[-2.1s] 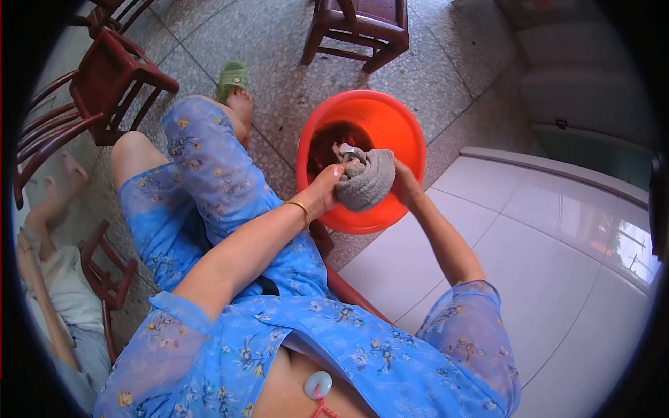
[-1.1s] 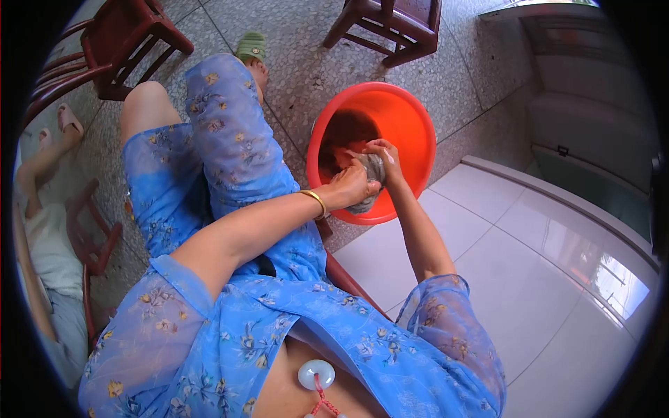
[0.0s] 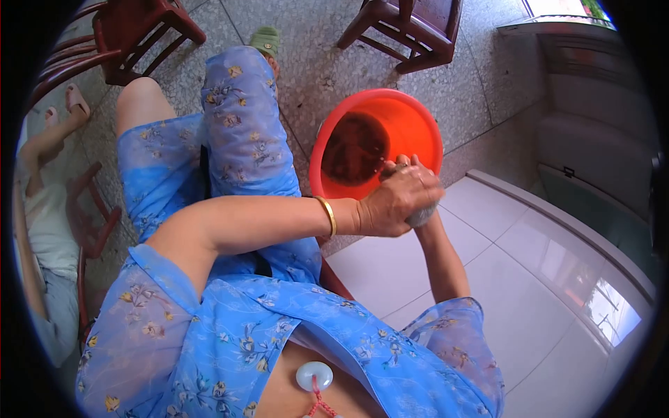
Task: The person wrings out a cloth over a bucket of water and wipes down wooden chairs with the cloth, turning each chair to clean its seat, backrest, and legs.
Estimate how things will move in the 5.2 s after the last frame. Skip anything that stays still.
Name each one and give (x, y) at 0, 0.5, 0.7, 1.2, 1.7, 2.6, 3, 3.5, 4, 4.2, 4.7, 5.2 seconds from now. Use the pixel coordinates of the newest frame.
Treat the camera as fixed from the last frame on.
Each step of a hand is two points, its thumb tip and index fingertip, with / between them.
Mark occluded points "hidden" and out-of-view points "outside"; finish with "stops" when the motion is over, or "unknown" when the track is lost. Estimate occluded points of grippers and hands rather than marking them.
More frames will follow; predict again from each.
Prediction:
grey cloth: (420, 213) (386, 187) (381, 193) (368, 199) (351, 191) (451, 188) (536, 189) outside outside outside outside outside
left hand: (418, 210)/(444, 188) (398, 234)/(399, 228) (392, 238)/(394, 233) (378, 234)/(378, 233) (354, 223)/(355, 224) (457, 113)/(449, 123) (565, 133)/(531, 137) unknown
right hand: (415, 161)/(405, 164) (371, 180)/(380, 174) (368, 187)/(376, 180) (356, 191)/(360, 186) (341, 178)/(346, 176) (491, 207)/(485, 198) (600, 142)/(594, 132) outside outside unknown

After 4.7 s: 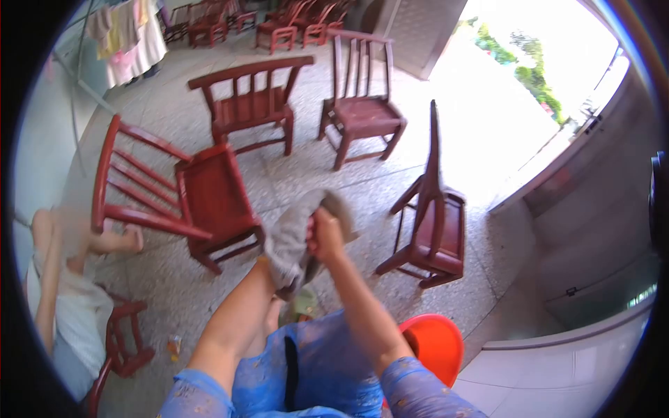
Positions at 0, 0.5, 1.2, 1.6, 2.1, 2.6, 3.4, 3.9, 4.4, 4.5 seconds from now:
grey cloth: (297, 236) (325, 247) (332, 230) (314, 230) (306, 227) (308, 225) (315, 215) (348, 238) (351, 230) (346, 231)
red wooden chair: (199, 193) (199, 193) (194, 200) (174, 210) (156, 217) (156, 213) (151, 216) stops
red wooden chair: (251, 108) (251, 108) (251, 108) (251, 108) (251, 108) (251, 108) (256, 112) (244, 154) (226, 190) (226, 189)
left hand: (300, 199)/(310, 200) (357, 237)/(342, 225) (115, 185)/(105, 157) (96, 234)/(77, 206) (88, 235)/(70, 220) (78, 209)/(74, 188) (264, 87)/(269, 71) (188, 172)/(193, 163) (148, 200)/(135, 187) (195, 229)/(183, 218)
right hand: (316, 206)/(311, 223) (324, 225)/(338, 216) (313, 215)/(320, 219) (298, 210)/(297, 212) (291, 211)/(290, 210) (292, 208)/(290, 208) (302, 199)/(301, 192) (340, 218)/(339, 218) (342, 211)/(342, 211) (335, 207)/(336, 207)

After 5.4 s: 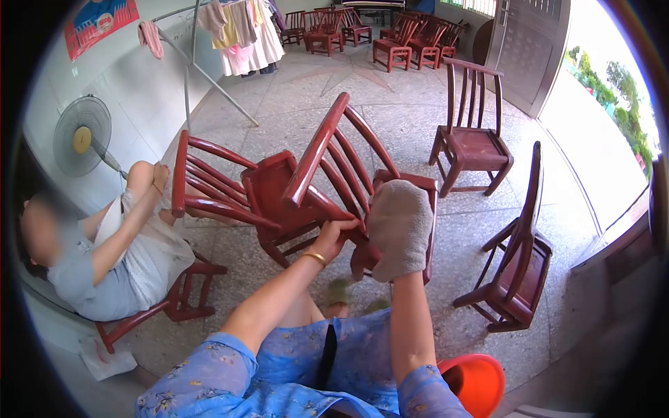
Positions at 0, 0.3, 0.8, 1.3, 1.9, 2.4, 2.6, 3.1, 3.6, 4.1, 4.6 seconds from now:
grey cloth: (399, 228) (397, 227) (340, 213) (336, 121) (333, 174) (324, 144) (337, 115) (314, 136) (347, 212) (311, 126) (308, 165)
red wooden chair: (371, 204) (362, 213) (327, 221) (337, 203) (340, 221) (342, 219) (340, 199) (342, 208) (347, 214) (336, 220) (340, 241)
left hand: (357, 226)/(358, 225) (359, 241)/(357, 237) (295, 198)/(310, 186) (295, 200)/(316, 193) (297, 203)/(307, 196) (300, 209)/(311, 202) (303, 208)/(314, 200) (302, 211)/(312, 207) (316, 223)/(328, 213) (302, 216)/(315, 213) (302, 213)/(310, 208)
right hand: (394, 195)/(397, 195) (391, 191)/(394, 194) (326, 198)/(331, 195) (332, 134)/(330, 127) (326, 187)/(322, 173) (313, 150)/(310, 144) (340, 137)/(331, 123) (312, 137)/(310, 132) (344, 221)/(344, 212) (302, 133)/(306, 124) (306, 160)/(309, 148)

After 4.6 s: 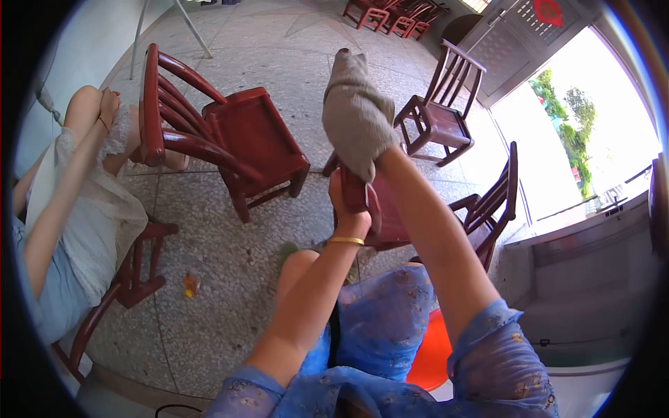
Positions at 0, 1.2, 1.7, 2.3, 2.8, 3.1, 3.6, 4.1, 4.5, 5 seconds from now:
grey cloth: (356, 115) (393, 214) (394, 233) (388, 226) (386, 223) (380, 179) (375, 204) (378, 138) (372, 178) (368, 140)
red wooden chair: (378, 204) (421, 199) (414, 192) (412, 192) (411, 187) (420, 184) (410, 170) (415, 164) (415, 160) (412, 155)
left hand: (336, 168)/(346, 163) (366, 155)/(368, 155) (358, 154)/(352, 146) (355, 155)/(349, 145) (359, 156)/(353, 145) (370, 156)/(362, 137) (367, 155)/(353, 135) (374, 157)/(348, 135) (381, 166)/(356, 132) (384, 164)/(351, 128)
right hand: (358, 109)/(361, 96) (398, 186)/(401, 181) (380, 224)/(381, 221) (374, 207)/(382, 200) (372, 210)/(376, 200) (368, 174)/(376, 156) (360, 194)/(358, 184) (368, 128)/(371, 114) (358, 171)/(362, 161) (355, 114)/(349, 110)

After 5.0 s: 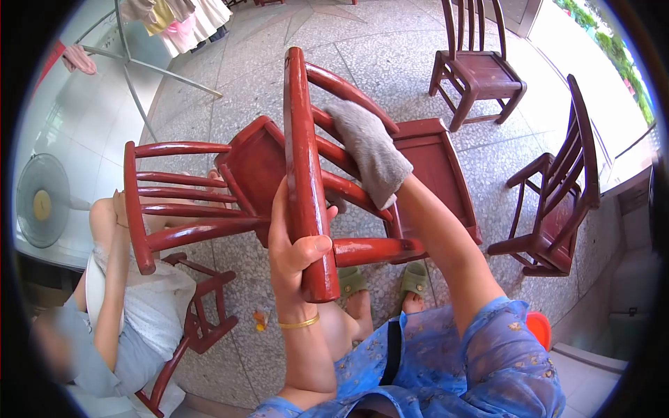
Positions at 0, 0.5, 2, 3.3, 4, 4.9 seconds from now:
grey cloth: (368, 148) (363, 136) (396, 127) (425, 191) (414, 161) (430, 190)
red wooden chair: (397, 183) (406, 182) (417, 161) (409, 196) (397, 167) (425, 189)
left hand: (325, 239)/(297, 173) (327, 242)/(300, 174) (362, 237)/(314, 174) (351, 245)/(317, 179) (345, 218)/(316, 162) (362, 212)/(334, 159)
right hand: (334, 125)/(329, 120) (340, 130)/(329, 112) (387, 139)/(386, 122) (416, 201)/(401, 190) (390, 155)/(392, 151) (409, 178)/(411, 170)

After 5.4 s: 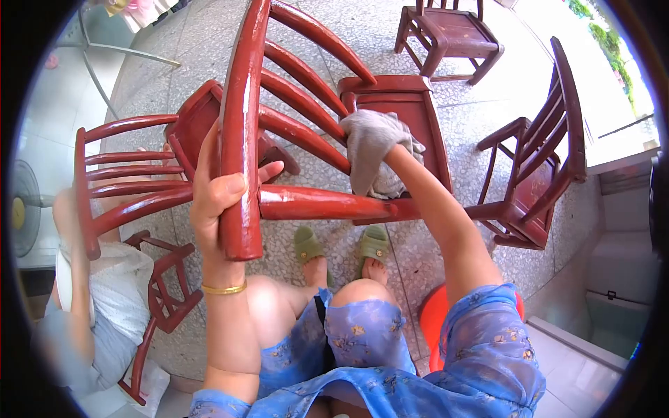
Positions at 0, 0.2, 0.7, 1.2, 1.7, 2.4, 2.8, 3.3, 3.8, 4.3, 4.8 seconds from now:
grey cloth: (378, 149) (379, 144) (373, 117) (380, 119) (392, 127) (418, 151) (402, 101) (423, 151) (430, 178) (425, 143) (457, 230)
red wooden chair: (361, 144) (365, 138) (353, 124) (350, 122) (373, 123) (382, 125) (390, 123) (374, 127) (390, 161) (393, 153) (372, 209)
left hand: (239, 178)/(235, 115) (240, 179)/(234, 114) (242, 174)/(235, 116) (239, 176)/(234, 116) (244, 181)/(236, 116) (241, 180)/(240, 121) (244, 174)/(238, 123) (241, 178)/(237, 120) (242, 176)/(251, 123) (238, 170)/(264, 149) (241, 184)/(258, 151)
right hand: (359, 157)/(356, 141) (361, 149)/(358, 137) (354, 108)/(358, 104) (363, 102)/(368, 99) (378, 106)/(385, 104) (409, 134)/(417, 128) (392, 79)/(401, 77) (423, 123)/(433, 120) (427, 157)/(441, 149) (425, 117)/(437, 110) (442, 225)/(446, 215)

